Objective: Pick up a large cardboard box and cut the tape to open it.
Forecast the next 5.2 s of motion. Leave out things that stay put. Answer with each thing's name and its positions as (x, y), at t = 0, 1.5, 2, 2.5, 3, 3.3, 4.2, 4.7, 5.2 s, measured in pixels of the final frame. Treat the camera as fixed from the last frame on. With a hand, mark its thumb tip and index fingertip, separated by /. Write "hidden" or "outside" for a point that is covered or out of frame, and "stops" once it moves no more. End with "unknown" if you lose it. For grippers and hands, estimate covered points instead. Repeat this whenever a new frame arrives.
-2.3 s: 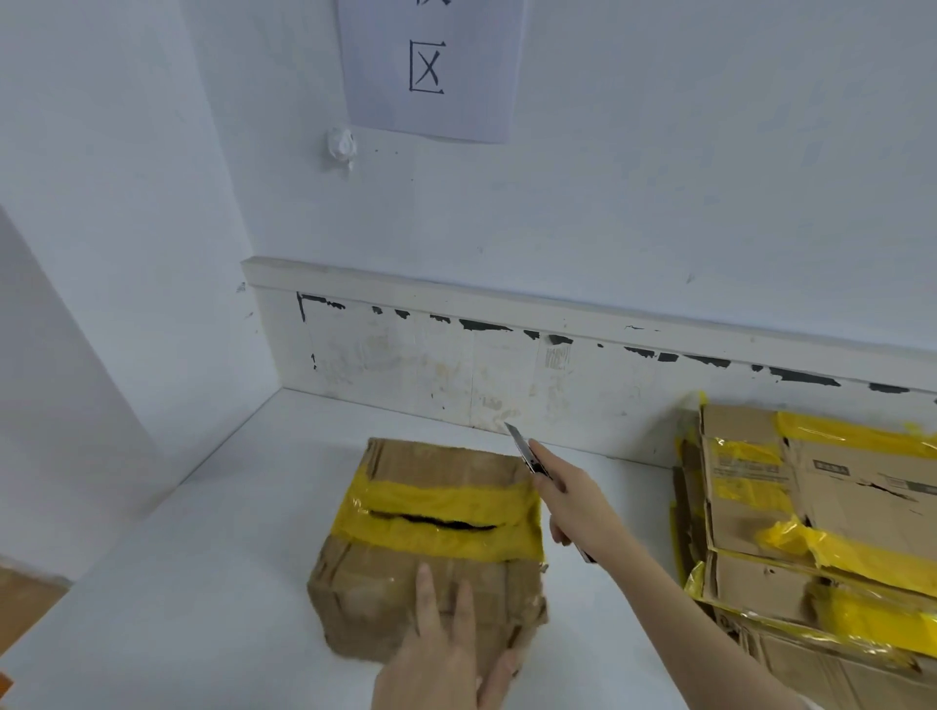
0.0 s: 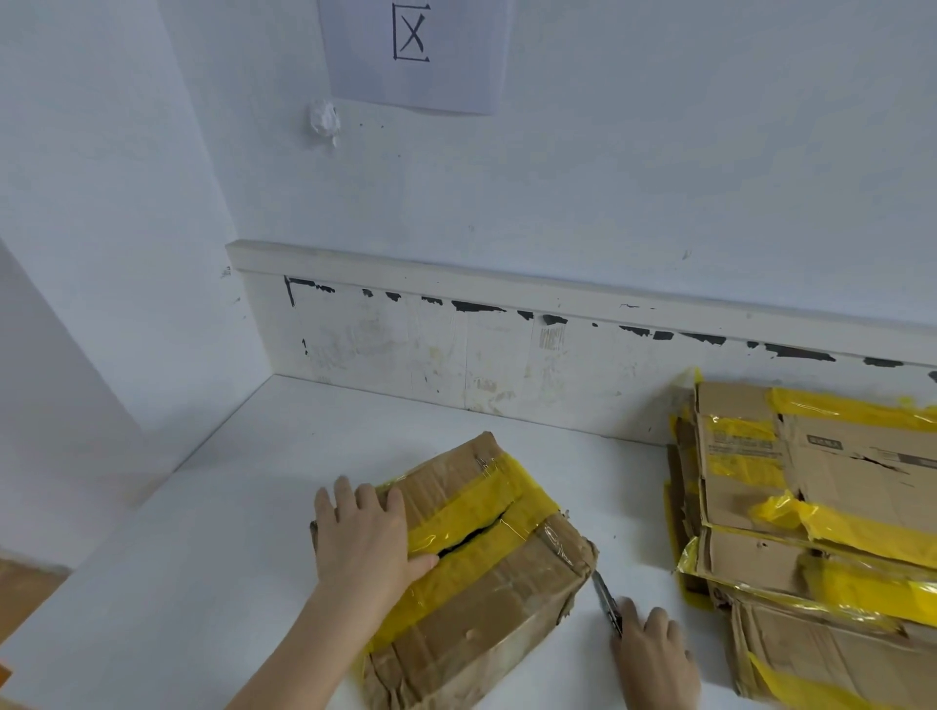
cardboard box with yellow tape: (457, 568) (487, 589) (492, 593) (457, 562) (466, 562) (481, 564) stops
utility knife: (611, 608) (649, 698) (649, 698) (649, 698) (621, 613) (626, 508) (566, 480) (592, 531) (619, 585)
left hand: (435, 548)/(390, 481) (493, 557)/(414, 485) (488, 536)/(426, 563) (427, 510)/(419, 449) (432, 499)/(412, 514) (454, 502)/(435, 455) (455, 504)/(433, 459) (453, 508)/(428, 460) (452, 507)/(427, 464)
right hand: (629, 669)/(616, 675) (496, 577)/(518, 471) (510, 574)/(490, 474) (618, 504)/(596, 486) (620, 629)/(635, 640) (623, 527)/(615, 483) (604, 500)/(585, 511) (622, 557)/(584, 563) (643, 587)/(603, 549)

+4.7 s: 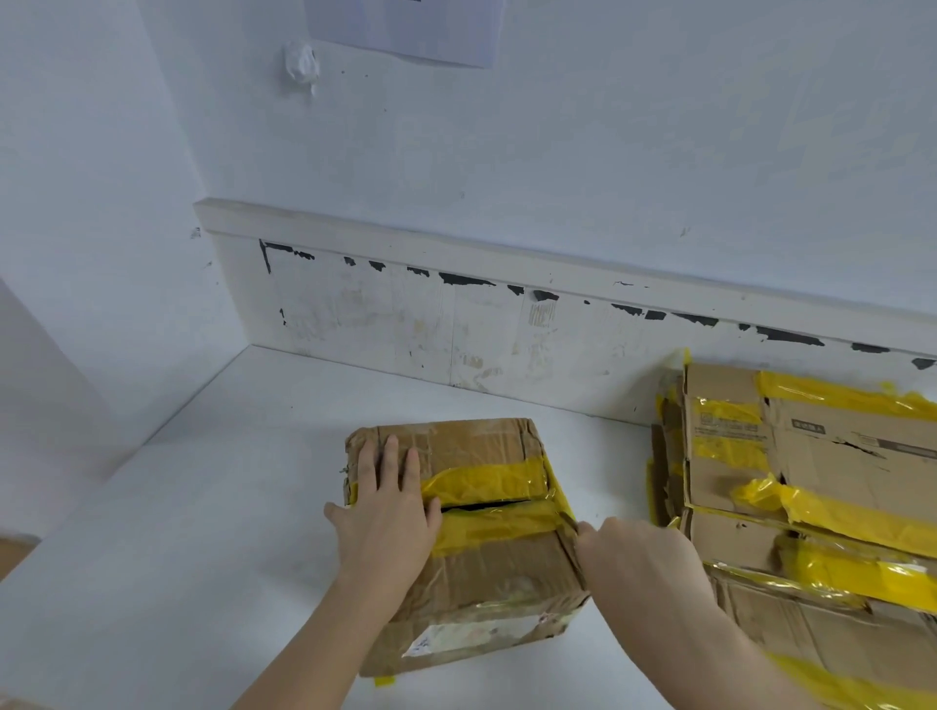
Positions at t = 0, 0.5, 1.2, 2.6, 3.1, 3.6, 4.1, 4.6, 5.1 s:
cardboard box with yellow tape: (466, 542) (464, 544) (466, 544) (474, 532) (467, 513) (454, 527) (468, 515) (444, 422) (460, 492)
utility knife: (583, 518) (611, 575) (616, 614) (604, 603) stops
left hand: (437, 488)/(411, 439) (436, 487)/(410, 442) (513, 573)/(464, 487) (521, 615)/(474, 526) unknown
right hand: (609, 541)/(570, 545) (628, 571)/(589, 532) (606, 656)/(612, 646) (496, 454)/(492, 421) (532, 367)/(554, 374) (511, 417)/(543, 445) (526, 436)/(536, 440) (571, 438)/(560, 396) (530, 477)/(511, 482)

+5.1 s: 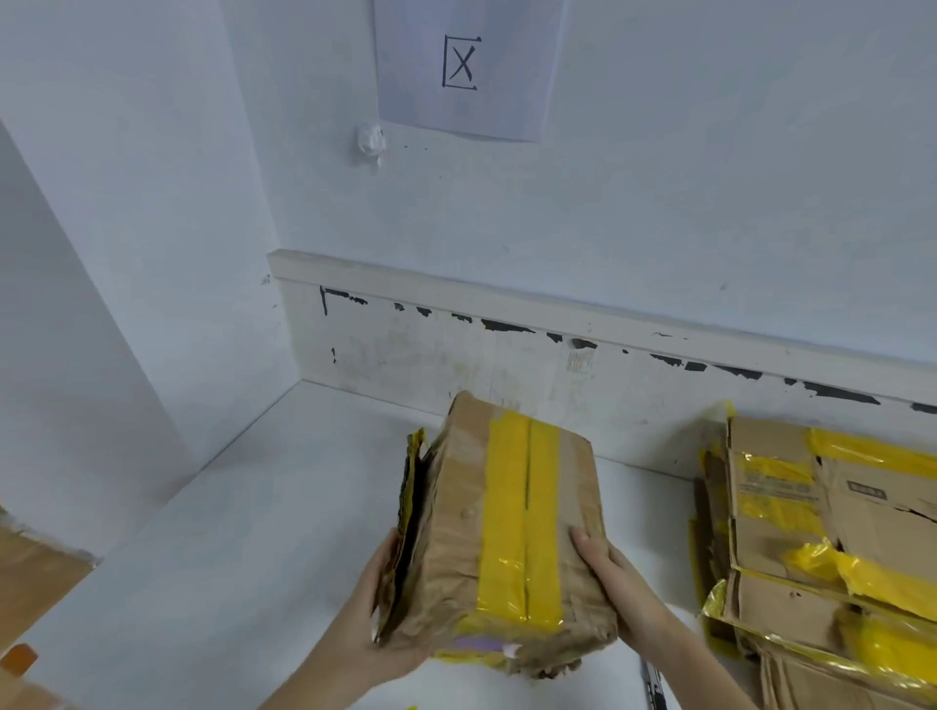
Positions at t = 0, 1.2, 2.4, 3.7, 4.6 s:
cardboard box with yellow tape: (498, 534) (488, 562) (472, 567) (496, 589) (528, 583)
utility knife: (653, 685) (654, 687) (462, 453) (673, 541) (654, 530)
left hand: (422, 641)/(397, 545) (422, 535)/(420, 535) (436, 546)/(437, 490) (447, 506)/(475, 449) (532, 487)/(509, 483)
right hand: (567, 524)/(548, 529) (643, 687)/outside (508, 470)/(488, 451) (685, 555)/(664, 547) (657, 538)/(665, 565)

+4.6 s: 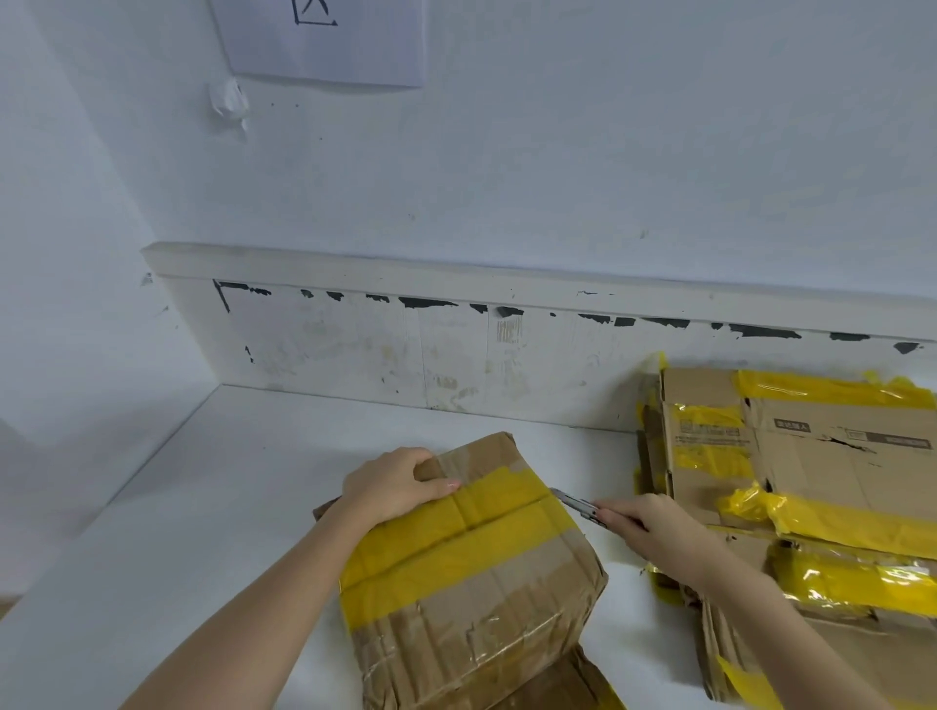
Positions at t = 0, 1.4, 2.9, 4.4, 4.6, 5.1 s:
cardboard box with yellow tape: (468, 574) (352, 574) (370, 585) (391, 577) (399, 543) (405, 558)
utility knife: (583, 508) (499, 475) (589, 609) (545, 636) stops
left hand: (464, 474)/(443, 471) (385, 610)/(361, 526) (412, 591)/(376, 513) (405, 663)/(413, 595) (405, 652)/(415, 594) (397, 623)/(416, 483)
right hand: (594, 508)/(605, 533) (513, 478)/(502, 472) (597, 619)/(599, 572) (436, 449)/(430, 444) (466, 406)/(464, 368) (449, 442)/(462, 433)

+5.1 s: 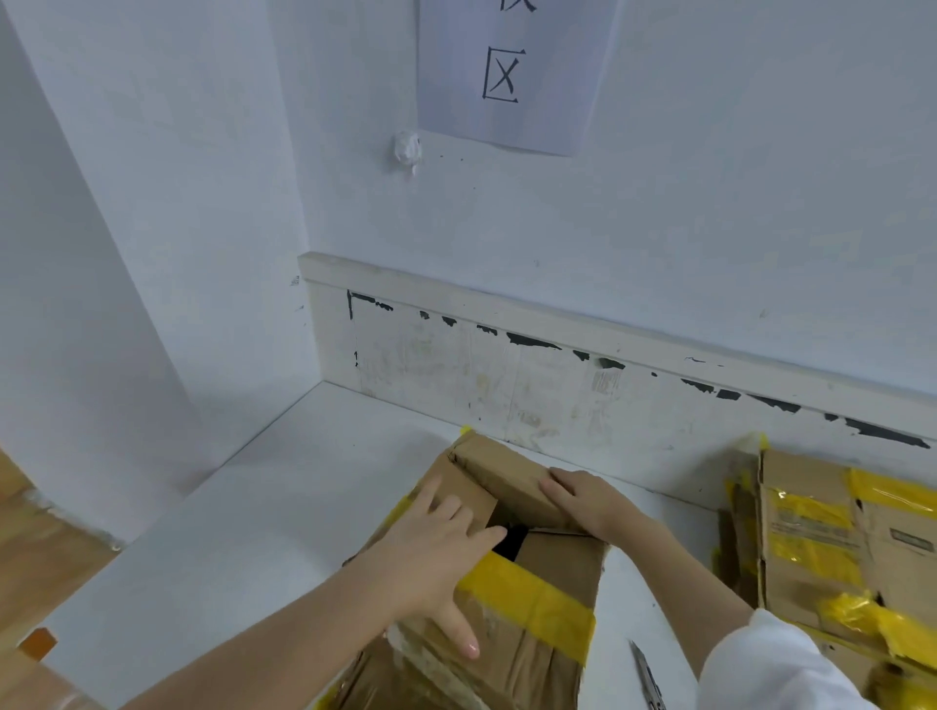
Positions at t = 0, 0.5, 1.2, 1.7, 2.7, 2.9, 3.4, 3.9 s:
cardboard box with yellow tape: (486, 578) (471, 571) (471, 566) (476, 565) (474, 536) (476, 536) (461, 529) (468, 521)
left hand: (481, 636)/(511, 507) (438, 634)/(423, 561) (446, 557)/(423, 465) (422, 510)/(415, 461) (324, 463)/(353, 495) (325, 446)/(354, 469) (376, 552)/(384, 507) (383, 545)/(376, 510)
right hand: (539, 477)/(547, 471) (549, 468)/(554, 471) (522, 543)/(542, 550) (644, 521)/(628, 513) (561, 638)/(583, 545) (576, 626)/(600, 539) (576, 578)/(573, 517) (570, 426)/(527, 393)

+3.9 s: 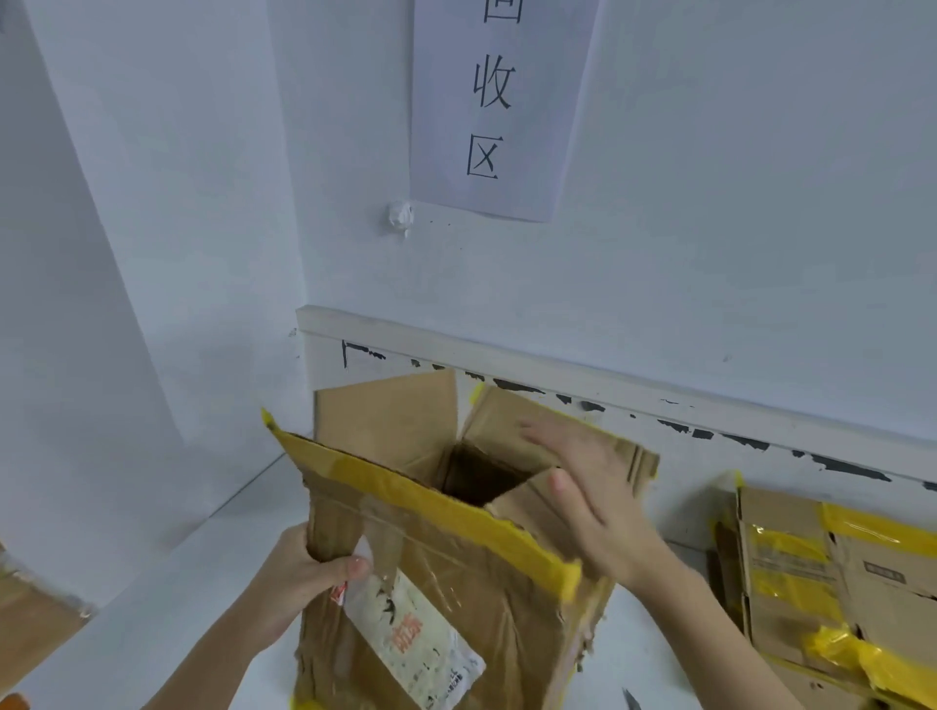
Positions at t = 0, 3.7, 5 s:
cardboard box with yellow tape: (457, 556) (432, 650) (437, 560)
left hand: (376, 580)/(369, 552) (287, 627)/(271, 621) unknown
right hand: (547, 461)/(510, 432) (537, 594)/(576, 573) (559, 593)/(600, 540)

